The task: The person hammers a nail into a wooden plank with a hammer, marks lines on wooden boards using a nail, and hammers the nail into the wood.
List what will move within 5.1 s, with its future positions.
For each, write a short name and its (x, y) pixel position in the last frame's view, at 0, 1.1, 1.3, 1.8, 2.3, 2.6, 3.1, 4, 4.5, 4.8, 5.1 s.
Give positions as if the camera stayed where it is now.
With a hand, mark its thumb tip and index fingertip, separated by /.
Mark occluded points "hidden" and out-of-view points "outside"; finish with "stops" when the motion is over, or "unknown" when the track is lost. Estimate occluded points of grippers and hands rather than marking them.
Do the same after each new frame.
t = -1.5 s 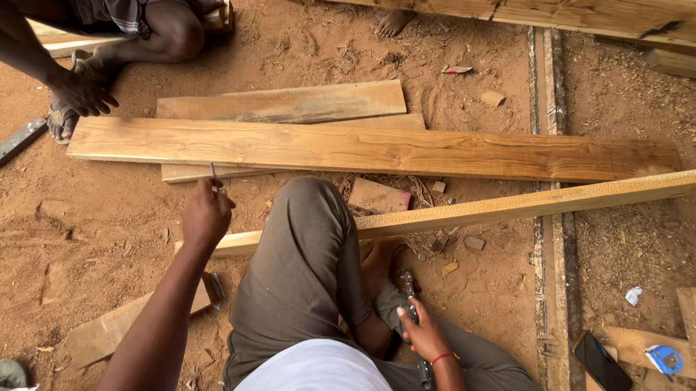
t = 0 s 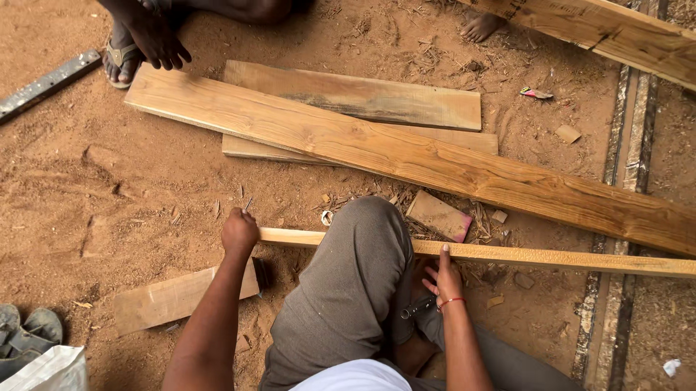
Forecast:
claw hammer: (419, 308) (419, 308) (419, 308) (419, 308) (419, 308) (419, 308) (420, 284) (511, 285) (486, 286) (521, 257) (487, 256)
metal nail: (247, 205) (268, 213) (255, 212) (282, 202) (278, 209) (340, 139) (455, 183) (452, 199) (433, 218) stops
long narrow wooden plank: (522, 256) (518, 251) (565, 238) (507, 257) (504, 255) (554, 227) stops
left hand: (245, 211)/(246, 217) (266, 221)/(269, 225) (260, 219)/(262, 223) (282, 214)/(283, 220) (274, 214)/(273, 219) (334, 150)/(339, 153) (446, 182)/(445, 181) (436, 195)/(441, 193) (425, 206)/(422, 207) stops
right hand: (447, 249)/(444, 253) (469, 260)/(472, 260) (505, 283)/(502, 270) (536, 288)/(535, 286) (491, 283)/(505, 281) (427, 302)/(453, 296) (406, 285)/(422, 289) (483, 316)/(475, 287) (455, 311)/(442, 304) (472, 293)/(461, 286) (459, 286)/(445, 287)

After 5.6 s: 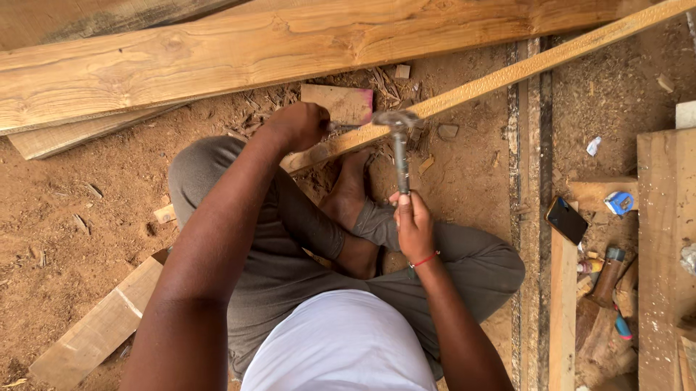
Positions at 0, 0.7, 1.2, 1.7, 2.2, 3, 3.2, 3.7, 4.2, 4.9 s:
claw hammer: (402, 181) (432, 195) (428, 197) (419, 200) (423, 202) (406, 180) (407, 193) (403, 189) (398, 181) (419, 168)
metal nail: (341, 128) (337, 137) (336, 138) (336, 141) (341, 139) (349, 132) (346, 137) (343, 135) (340, 134) (339, 127)
left hand: (333, 125)/(320, 133) (324, 134)/(318, 136) (320, 135)/(319, 133) (320, 140)/(317, 137) (321, 138)/(324, 135) (333, 135)/(329, 134) (329, 134)/(328, 132) (331, 131)/(320, 133) (327, 131)/(319, 132) (319, 127)/(315, 129)
right hand: (400, 198)/(391, 204) (415, 213)/(403, 207) (415, 212)/(405, 209) (404, 216)/(395, 212) (412, 217)/(402, 215) (405, 206)/(399, 210) (398, 205)/(399, 204) (399, 205)/(398, 206) (398, 199)/(396, 203) (414, 199)/(402, 208)

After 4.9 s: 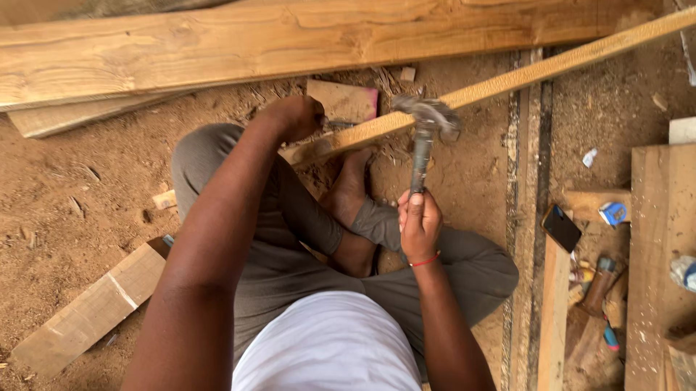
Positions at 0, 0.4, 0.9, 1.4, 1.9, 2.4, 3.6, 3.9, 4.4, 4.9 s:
claw hammer: (420, 166) (386, 176) (398, 175) (384, 178) (399, 173) (389, 172) (431, 187) (390, 169) (382, 172) (416, 239)
metal nail: (340, 124) (330, 129) (330, 134) (332, 133) (327, 131) (326, 127) (324, 128) (331, 123) (326, 120) (321, 86)
left hand: (320, 123)/(316, 125) (311, 130)/(313, 130) (313, 137)/(318, 133) (311, 132)/(312, 132) (308, 130)/(307, 134) (310, 126)/(307, 130) (311, 124)/(308, 123) (315, 120)/(310, 123) (309, 117)/(306, 117) (312, 110)/(309, 95)
right hand: (412, 198)/(400, 207) (391, 198)/(389, 207) (397, 201)/(388, 210) (387, 203)/(383, 210) (394, 200)/(384, 209) (387, 198)/(381, 208) (406, 207)/(399, 202) (386, 197)/(386, 204) (380, 200)/(380, 207) (405, 238)/(402, 233)

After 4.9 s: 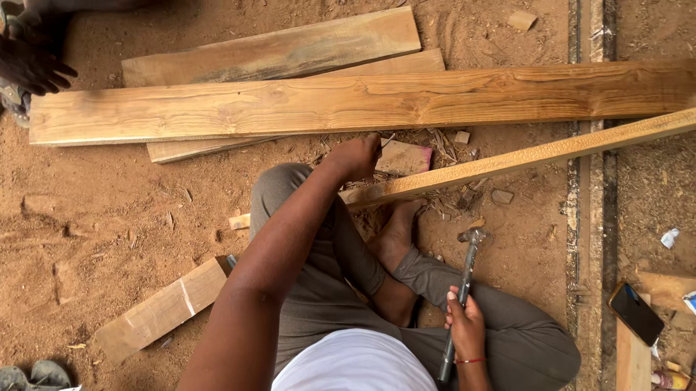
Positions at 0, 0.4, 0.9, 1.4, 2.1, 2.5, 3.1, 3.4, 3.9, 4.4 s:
claw hammer: (462, 299) (452, 298) (453, 280) (443, 285) (499, 368) (437, 313) (497, 261) (526, 241) (506, 234) (498, 246)
metal nail: (387, 141) (388, 152) (400, 213) (408, 233) (436, 197) (435, 190) (453, 190) (450, 189) (448, 187) (443, 191)
long narrow wooden plank: (506, 162) (506, 162) (541, 161) (544, 176) (534, 164) (539, 174) (535, 161) stops
left hand: (376, 160)/(375, 148) (384, 166)/(378, 163) (389, 220)/(388, 207) (396, 238)/(394, 229) (418, 198)/(421, 184) (426, 199)/(422, 197) (436, 205)/(438, 204) (439, 206)/(436, 206) (438, 201)/(434, 207) (433, 204)/(430, 202)
right hand: (450, 295)/(448, 290) (448, 292)/(445, 295) (454, 291)/(450, 273) (433, 296)/(441, 278) outside/(509, 372) (426, 376)/(429, 372) (477, 301)/(475, 285) (503, 284)/(493, 274) (486, 276)/(476, 272) (483, 277)/(474, 270)

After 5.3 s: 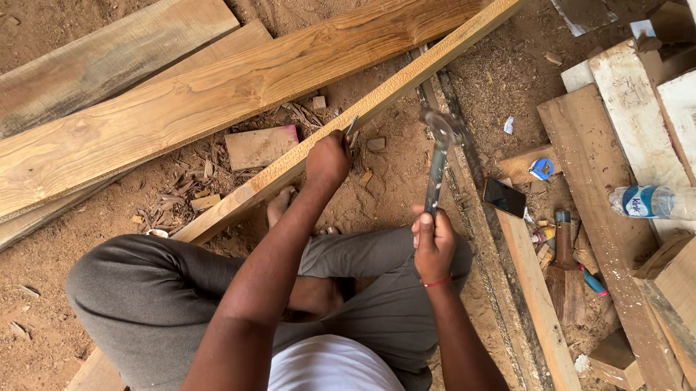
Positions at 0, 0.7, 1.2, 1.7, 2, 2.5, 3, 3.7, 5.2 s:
claw hammer: (436, 176) (412, 142) (401, 147) (408, 148) (412, 138) (399, 143) (424, 136) (413, 127) (427, 137)
metal nail: (351, 126) (345, 123) (344, 127) (346, 122) (346, 122) (349, 118) (349, 120) (353, 113) (360, 113)
left hand: (345, 138)/(343, 143) (338, 136)/(337, 145) (331, 149)/(331, 147) (334, 142)/(333, 142) (332, 144)/(333, 139) (336, 139)/(337, 138) (338, 139)/(338, 137) (343, 133)/(342, 134) (345, 131)/(344, 133)
right hand: (426, 215)/(417, 209) (408, 182)/(412, 159) (397, 183)/(403, 164) (404, 186)/(411, 163) (408, 182)/(413, 160) (400, 181)/(407, 157) (416, 177)/(423, 154) (414, 169)/(416, 151) (421, 176)/(425, 158)

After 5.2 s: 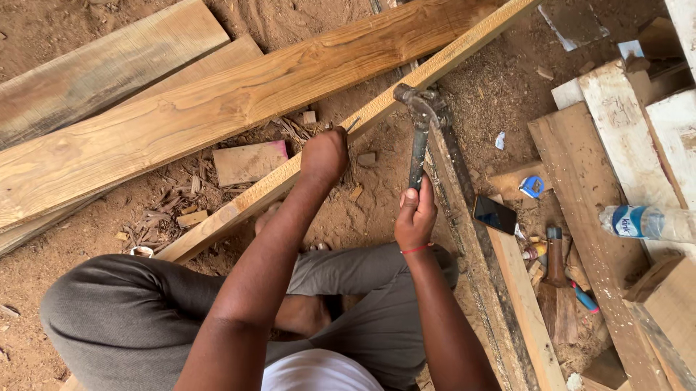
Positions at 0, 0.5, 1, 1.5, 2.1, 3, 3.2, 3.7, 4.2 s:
claw hammer: (419, 152) (415, 216) (400, 176) (367, 157) (369, 161) (371, 152) (384, 160) (364, 163) (379, 167)
metal nail: (352, 125) (302, 128) (315, 134) (313, 131) (319, 130) (321, 127) (318, 131) (314, 137) (309, 136)
left hand: (336, 143)/(336, 145) (291, 142)/(289, 145) (310, 145)/(294, 146) (309, 145)/(295, 140) (297, 146)/(294, 140) (299, 139)/(296, 137) (301, 140)/(298, 135) (292, 145)/(290, 142) (284, 144)/(285, 143)
right hand: (411, 191)/(416, 173) (406, 236)/(404, 220) (396, 217)/(390, 204) (371, 198)/(375, 181) (370, 197)/(378, 179) (375, 193)/(383, 175) (378, 197)/(388, 178) (372, 200)/(376, 183) (374, 205)/(374, 190)

